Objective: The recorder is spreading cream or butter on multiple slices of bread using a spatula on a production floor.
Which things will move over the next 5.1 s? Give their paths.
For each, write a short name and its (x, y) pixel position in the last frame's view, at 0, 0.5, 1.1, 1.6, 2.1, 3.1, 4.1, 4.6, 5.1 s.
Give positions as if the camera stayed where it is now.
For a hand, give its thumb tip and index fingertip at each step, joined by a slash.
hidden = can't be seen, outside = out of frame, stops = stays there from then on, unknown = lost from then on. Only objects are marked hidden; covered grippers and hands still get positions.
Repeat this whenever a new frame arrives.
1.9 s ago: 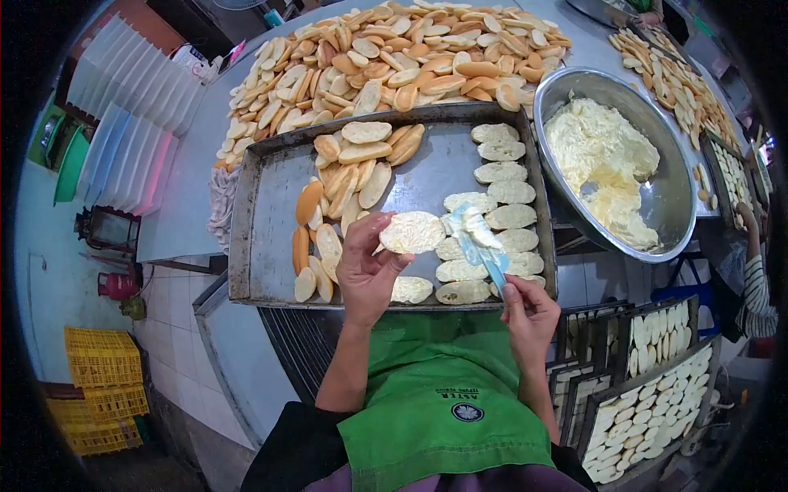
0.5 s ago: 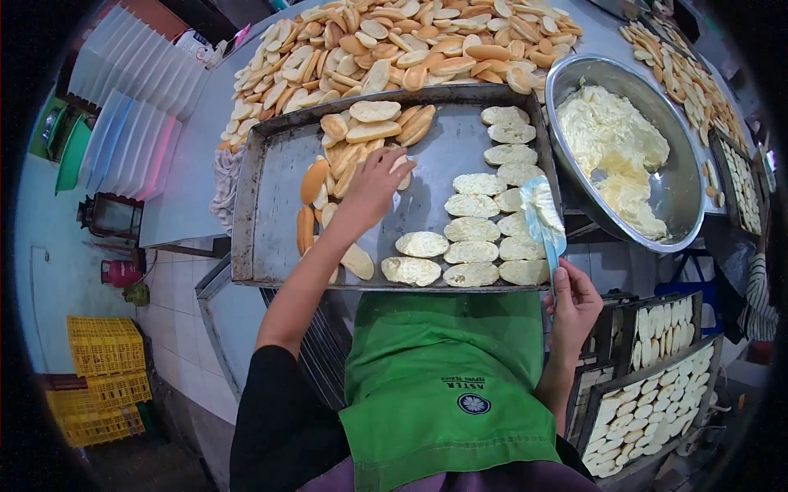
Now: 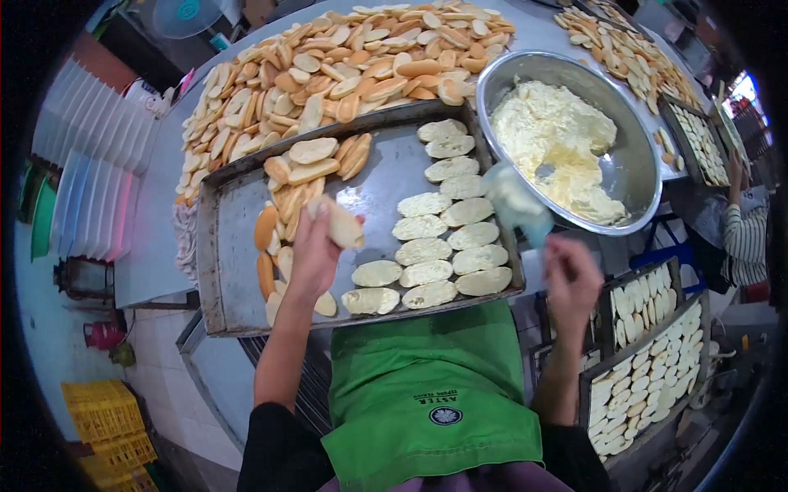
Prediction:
light blue spatula: (522, 207) (547, 172) (465, 258) (432, 264) (452, 246) (487, 217) (522, 229) (589, 174) (568, 183)
oval bread slice: (336, 221) (360, 265) (394, 251) (366, 241) (359, 245) (395, 245) (410, 184) stops
long bread slice: hidden (315, 232) (315, 232) (315, 232) (315, 232) (315, 232) (315, 232) (315, 232) (308, 215)
left hand: (329, 210)/(331, 199) (339, 264)/(360, 238) (367, 254)/(390, 224) (361, 262)/(353, 211) (346, 259)/(341, 212) (382, 255)/(379, 207) (379, 158)/(390, 156) (314, 243)/(301, 218) (310, 226)/(310, 219)
right hand: (548, 255)/(551, 241) (571, 168)/(570, 167) (513, 280)/(510, 267) (488, 286)/(485, 269) (501, 265)/(501, 249) (510, 257)/(515, 242) (536, 267)/(544, 252) (622, 191)/(622, 189) (599, 180)/(600, 180)

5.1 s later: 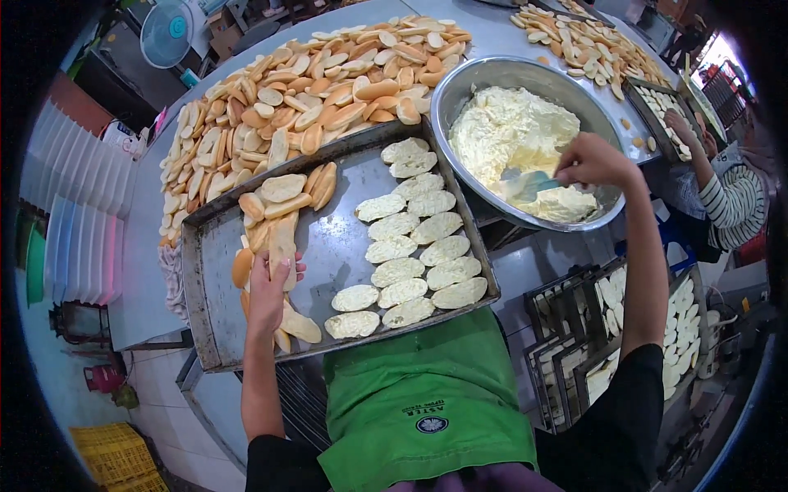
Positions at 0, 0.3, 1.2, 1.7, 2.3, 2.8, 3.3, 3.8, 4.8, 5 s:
light blue spatula: (532, 186) (516, 215) (432, 296) (431, 244) (432, 308) (412, 296) (465, 251) (453, 257) (520, 185) (539, 180)
long bread slice: (283, 250) (319, 267) (346, 260) (399, 308) (382, 291) (366, 287) (294, 304) (303, 336) stops
long bread slice: (299, 325) (299, 325) (299, 325) (299, 325) (299, 325) (299, 325) (299, 325) (289, 311) (265, 277) (281, 281)
left hand: (288, 259)/(287, 253) (302, 274)/(326, 252) (346, 281)/(345, 241) (389, 325)/(398, 266) (367, 310)/(375, 258) (365, 300)/(368, 268) (282, 309)/(289, 297) (291, 320)/(297, 315) (245, 280)/(259, 263) (256, 287)/(273, 265)
right hand: (563, 178)/(564, 178) (558, 229)/(552, 228) (482, 299)/(478, 287) (473, 269)/(473, 258) (480, 313)/(475, 309) (465, 294)/(461, 288) (497, 275)/(493, 269) (492, 279)/(490, 272) (552, 187)/(548, 178) (578, 196)/(573, 182)

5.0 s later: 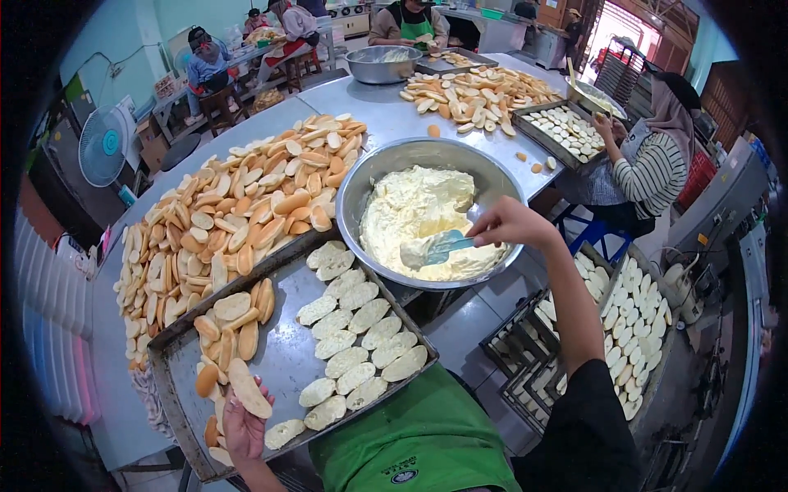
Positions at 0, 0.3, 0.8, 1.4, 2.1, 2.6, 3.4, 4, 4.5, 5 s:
light blue spatula: (441, 247) (422, 319) (457, 356) (503, 356) (531, 318) (482, 309) (401, 332) (385, 352) (433, 378) (454, 390)
long bread slice: (249, 389) (303, 389) (372, 383) (462, 378) (531, 335) (505, 327) (370, 402) (333, 407) (376, 429) (437, 440)
left hand: (229, 398)/(238, 377) (279, 395)/(292, 363) (355, 377)/(360, 349) (429, 372)/(432, 350) (482, 346)/(475, 334) (453, 342)/(443, 331) (342, 394)/(341, 362) (332, 401)/(341, 369) (361, 415)/(373, 377) (407, 413)/(408, 380)
right hand: (479, 248)/(472, 237) (464, 330)/(456, 321) (481, 391)/(476, 380) (517, 391)/(511, 383) (549, 347)/(543, 339) (516, 331)/(505, 323) (442, 367)/(433, 352) (419, 396)/(416, 379) (458, 426)/(456, 409) (485, 424)/(474, 410)

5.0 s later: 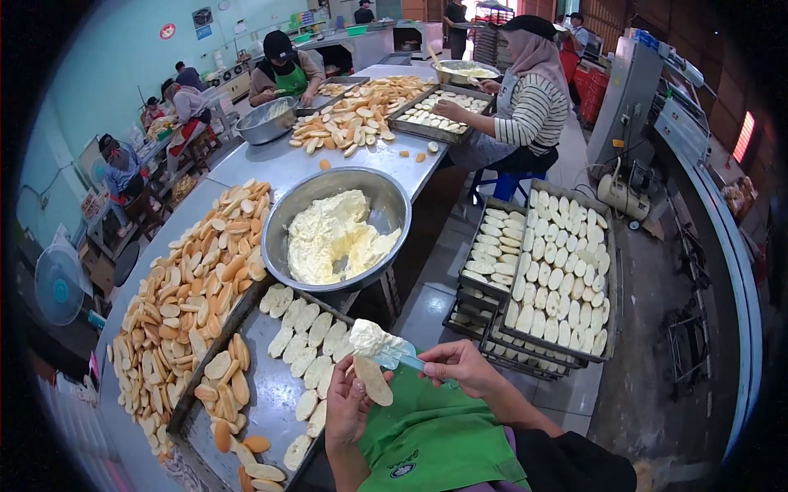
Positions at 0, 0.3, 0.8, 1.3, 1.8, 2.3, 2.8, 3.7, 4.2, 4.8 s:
light blue spatula: (389, 349) (395, 336) (392, 315) (386, 333) (363, 374) (374, 367) (346, 354) (382, 320) (381, 319) (379, 296)
long bread slice: (372, 379) (380, 366) (387, 342) (369, 367) (340, 386) (297, 390) (357, 391) (256, 334) (269, 335) (267, 336)
left hand: (358, 377)/(356, 356) (368, 374)/(363, 353) (374, 349)/(374, 337) (352, 381)/(354, 357) (327, 393)/(322, 366) (301, 403)/(281, 380) (355, 401)/(335, 370) (253, 333)/(253, 326) (264, 335)/(266, 326) (223, 372)/(214, 367)
right hand: (427, 367)/(416, 361) (433, 353)/(422, 349) (425, 331)/(415, 325) (422, 346)/(415, 338) (396, 366)/(385, 357) (404, 349)/(392, 344) (382, 344)/(372, 337) (408, 333)/(401, 322) (406, 331)/(400, 320) (411, 299)/(403, 292)

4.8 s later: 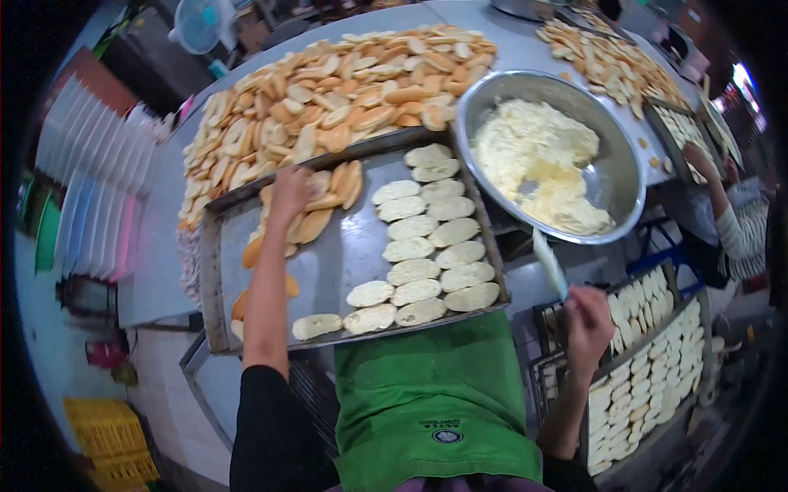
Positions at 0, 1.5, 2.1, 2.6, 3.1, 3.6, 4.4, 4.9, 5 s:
light blue spatula: (550, 266) (460, 290) (412, 293) (443, 298) (432, 269) (499, 241) (507, 252) (511, 253) (514, 253)
oval bread slice: (313, 183) (349, 289) (365, 297) (359, 287) (405, 326) (370, 205) (384, 176) (391, 173) (391, 173)
left hand: (314, 186)/(308, 175) (346, 272)/(354, 256) (359, 311)/(364, 265) (353, 294)/(354, 254) (390, 332)/(401, 275) (356, 203)/(361, 191) (369, 170)/(375, 165) (353, 144)/(352, 143) (329, 139)/(327, 143)
right hand: (572, 302)/(575, 290) (503, 311)/(498, 302) (458, 306)/(456, 292) (483, 307)/(483, 299) (477, 289)/(479, 279) (519, 279)/(523, 268) (525, 289)/(531, 275) stops

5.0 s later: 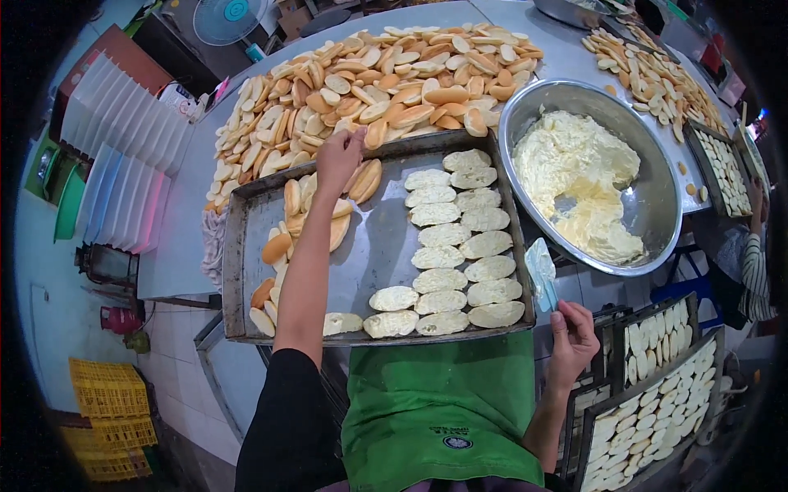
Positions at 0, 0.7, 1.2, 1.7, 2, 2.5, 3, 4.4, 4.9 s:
light blue spatula: (543, 276) (530, 280) (431, 295) (444, 312) (455, 300) (472, 281) (497, 270) (482, 324) (478, 328)
golden-crusted bread slice: (366, 181) (360, 203) (382, 332) (359, 330) (360, 332) (432, 359) (424, 358) (426, 335) (424, 340)
left hand: (363, 137)/(360, 141) (368, 207)/(364, 184) (378, 297)/(396, 255) (388, 309)/(378, 243) (382, 301)/(373, 239) (427, 332)/(438, 273) (419, 333)/(432, 272) (427, 308)/(434, 269) (415, 310)/(427, 267)
right hand: (554, 315)/(561, 304) (546, 322)/(550, 309) (467, 329)/(467, 312) (494, 340)/(493, 325) (502, 333)/(504, 319) (513, 311)/(514, 300) (541, 306)/(543, 294) (529, 339)/(530, 334) (522, 342)/(521, 335)

